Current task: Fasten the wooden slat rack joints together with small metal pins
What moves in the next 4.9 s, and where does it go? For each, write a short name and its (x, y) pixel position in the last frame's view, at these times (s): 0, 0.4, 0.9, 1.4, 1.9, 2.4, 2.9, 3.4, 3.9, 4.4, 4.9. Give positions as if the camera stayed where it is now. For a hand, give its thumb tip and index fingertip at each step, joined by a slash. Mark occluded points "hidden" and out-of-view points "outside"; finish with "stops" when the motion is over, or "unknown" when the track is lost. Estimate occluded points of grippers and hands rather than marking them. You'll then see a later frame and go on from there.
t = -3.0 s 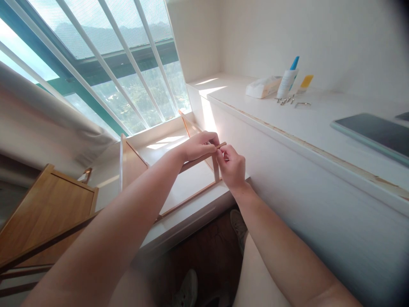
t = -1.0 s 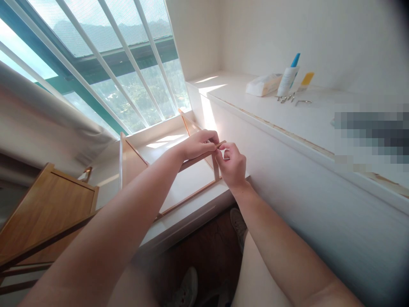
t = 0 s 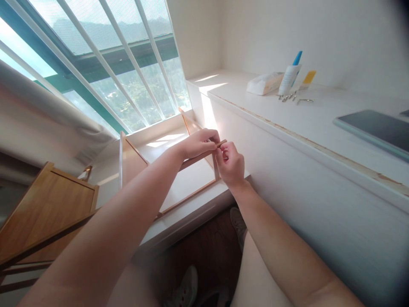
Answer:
right hand: (217, 150)/(220, 153) (218, 150)/(219, 153) (218, 150)/(219, 154) (218, 149)/(219, 156) (234, 150)/(230, 150) (233, 145)/(232, 141) (227, 162)/(223, 153) (235, 157)/(234, 141) (233, 156)/(226, 148) (235, 156)/(230, 143) (239, 150)/(239, 136)

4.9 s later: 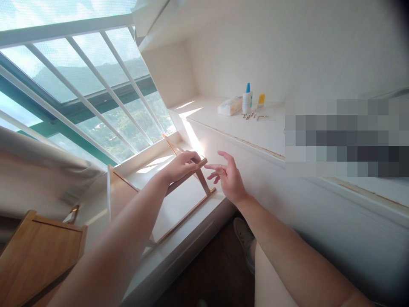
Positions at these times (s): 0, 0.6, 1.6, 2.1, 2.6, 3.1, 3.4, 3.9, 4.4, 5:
right hand: (218, 167)/(216, 155) (216, 168)/(222, 171) (206, 171)/(211, 176) (206, 171)/(206, 175) (204, 169)/(203, 171) (203, 169)/(202, 169) (202, 170)/(201, 168) (206, 174)/(204, 167) (212, 179)/(212, 174) (209, 178)/(209, 176)

